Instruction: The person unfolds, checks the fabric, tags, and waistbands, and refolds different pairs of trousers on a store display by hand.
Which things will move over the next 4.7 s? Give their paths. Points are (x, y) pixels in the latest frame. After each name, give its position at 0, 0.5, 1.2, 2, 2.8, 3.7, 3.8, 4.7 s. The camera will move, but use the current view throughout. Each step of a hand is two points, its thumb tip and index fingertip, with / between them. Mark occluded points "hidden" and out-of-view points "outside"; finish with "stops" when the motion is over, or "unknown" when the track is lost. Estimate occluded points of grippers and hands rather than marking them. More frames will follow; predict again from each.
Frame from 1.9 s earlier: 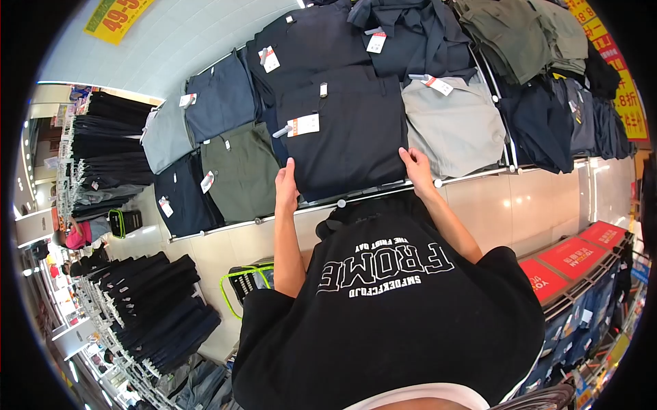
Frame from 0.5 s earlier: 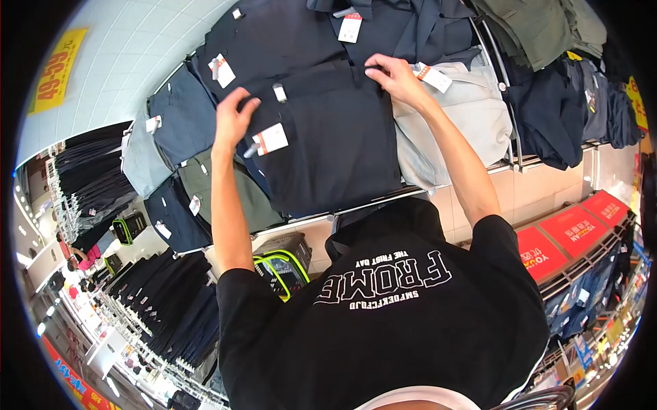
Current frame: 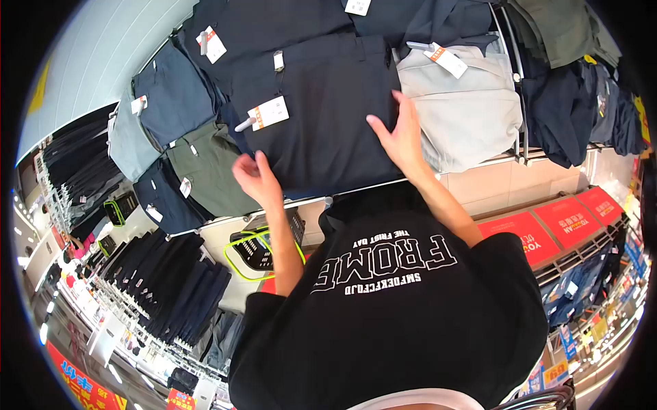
dark charcoal folded trousers: (316, 115) (317, 126) (317, 140) (318, 143) (321, 148) (321, 159) (322, 158) (272, 125)
left hand: (256, 144)/(244, 146) (280, 164)/(280, 160) (290, 186)/(290, 177) (288, 197)/(286, 193) (296, 197)/(298, 187) (288, 193)/(289, 181) (290, 195)/(291, 178) (237, 193)/(231, 173)
right hand: (373, 110)/(398, 85) (371, 145)/(407, 125) (382, 165)/(391, 154) (384, 178)/(392, 169) (395, 183)/(395, 174) (377, 169)/(379, 155) (380, 162)/(380, 151) (348, 137)/(352, 101)

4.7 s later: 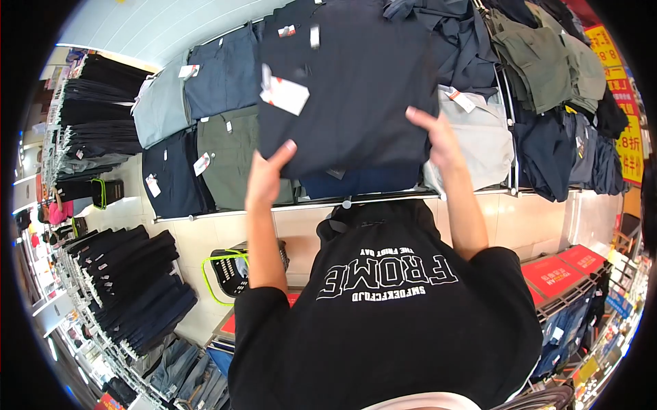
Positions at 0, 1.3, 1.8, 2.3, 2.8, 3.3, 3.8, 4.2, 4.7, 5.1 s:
dark charcoal folded trousers: (349, 92) (351, 126) (347, 126) (346, 129) (351, 125) (349, 129) (346, 130) (337, 140) (348, 127) (342, 133)
left hand: (291, 144)/(285, 132) (305, 68)/(301, 65) (285, 116)/(273, 117) (291, 119)/(291, 121) (293, 93)/(290, 98) (296, 82)/(295, 78) (300, 86)/(295, 83) (294, 85)/(293, 80) (295, 80)/(292, 77) (290, 86)/(289, 81)
right hand: (408, 110)/(407, 96) (398, 68)/(401, 64) (393, 97)/(419, 89) (397, 83)/(404, 84) (398, 74)/(413, 73) (395, 82)/(392, 77) (388, 74)/(388, 70) (377, 106)/(370, 83) (389, 71)/(384, 69) (377, 86)/(374, 78)

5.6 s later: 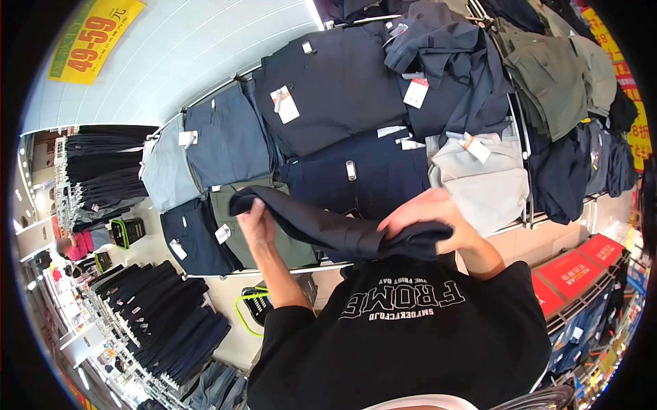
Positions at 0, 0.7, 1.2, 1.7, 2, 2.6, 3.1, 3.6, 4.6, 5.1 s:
dark charcoal folded trousers: (339, 232) (320, 86) (324, 85) (328, 78) stops
slate blue-grey trousers: (450, 70) (450, 70) (450, 70) (450, 70) (450, 70) (450, 70) (450, 70) (450, 70) (520, 179) (419, 260)
left hand: (260, 196)/(252, 186) (280, 108)/(265, 115) (293, 136)/(282, 132) (327, 85)/(307, 67) (326, 84)/(308, 66) (379, 203)/(363, 184) (377, 204)/(363, 186) (399, 233)/(386, 216) (468, 212)/(475, 192) (452, 299)/(462, 264)
right hand: (408, 241)/(392, 225) (358, 81)/(374, 63) (386, 100)/(395, 97) (339, 79)/(349, 55) (341, 85)/(353, 60) (472, 186)/(493, 175) (470, 193)/(486, 180) (475, 177)/(494, 161) (560, 316)/(565, 317) (468, 344)/(454, 345)

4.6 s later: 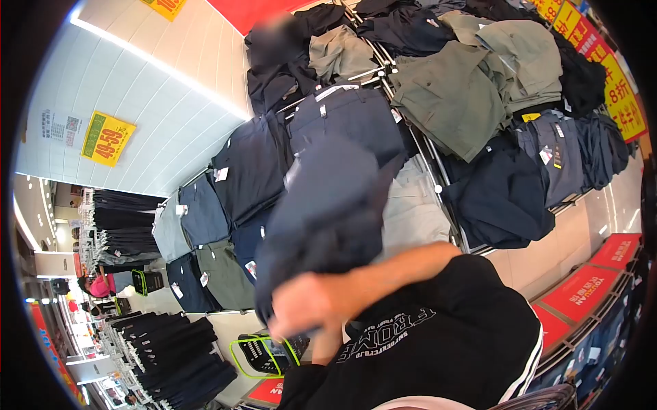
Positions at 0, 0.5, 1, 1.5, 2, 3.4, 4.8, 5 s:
slate blue-grey trousers: (323, 220) (297, 293) (337, 356) (377, 372) (419, 402) (373, 406) outside outside
left hand: (311, 254)/(330, 238) (280, 316)/(297, 293) (276, 368)/(285, 344) (294, 409)/(280, 392) outside outside outside outside
right hand: (303, 337)/(278, 329) (333, 371)/(311, 366) (351, 396)/(341, 356) outside/(449, 405) outside outside outside outside

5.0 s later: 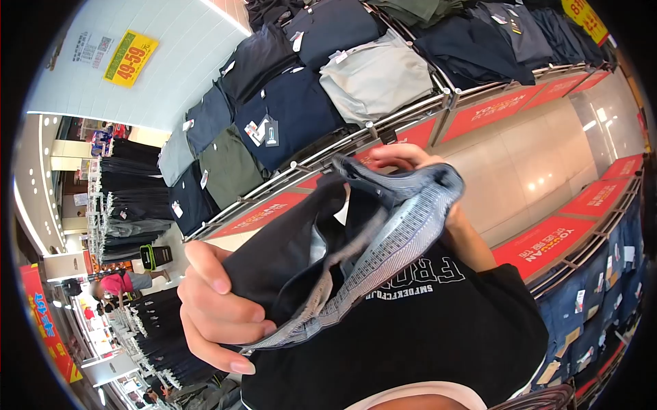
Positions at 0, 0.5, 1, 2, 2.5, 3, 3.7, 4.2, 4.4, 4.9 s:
slate blue-grey trousers: (328, 251) (315, 252) (326, 262) (415, 155) (396, 138) (315, 165) (270, 178) (286, 143) (261, 132) (291, 120)
left hand: (242, 337)/(242, 358) (262, 204)/(247, 197) (239, 236)/(244, 231) (365, 108)/(372, 71) (338, 98)/(346, 83) (260, 117)/(261, 101) (91, 135)/(100, 133) (139, 190)/(138, 180) (162, 161)/(162, 153) (207, 137)/(212, 132)
right hand: (428, 193)/(389, 158) (403, 313)/(392, 326) (418, 301)/(411, 305) (376, 87)/(371, 56) (454, 123)/(431, 79) (327, 256)/(318, 231) (344, 184)/(333, 170) (418, 75)/(405, 65) (428, 53)/(420, 55) (395, 68)/(389, 59)

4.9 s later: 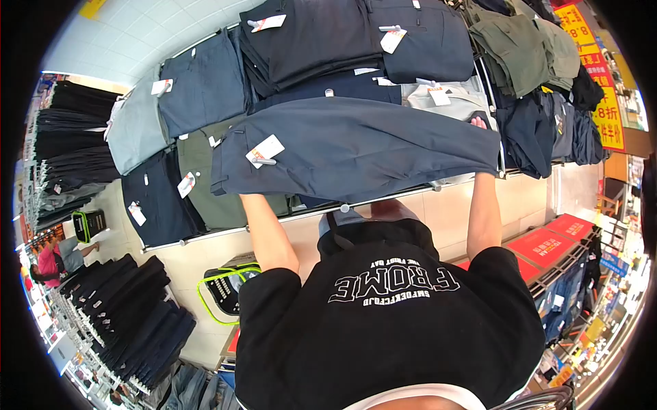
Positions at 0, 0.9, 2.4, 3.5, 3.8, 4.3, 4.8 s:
slate blue-grey trousers: (354, 149) (377, 151) (401, 144) (418, 148) (427, 151) (400, 151) (417, 148)
left hand: (221, 142)/(226, 130) (277, 172)/(268, 172) (417, 171)/(419, 169) (424, 131)/(416, 125) (431, 119)/(422, 118) (410, 125)/(404, 119) (414, 114)/(408, 111)
right hand: (473, 130)/(474, 119) (500, 151)/(509, 149) (517, 129)/(514, 133) (541, 139)/(538, 131) (551, 142)/(543, 144) (494, 123)/(500, 137) (526, 137)/(522, 130)

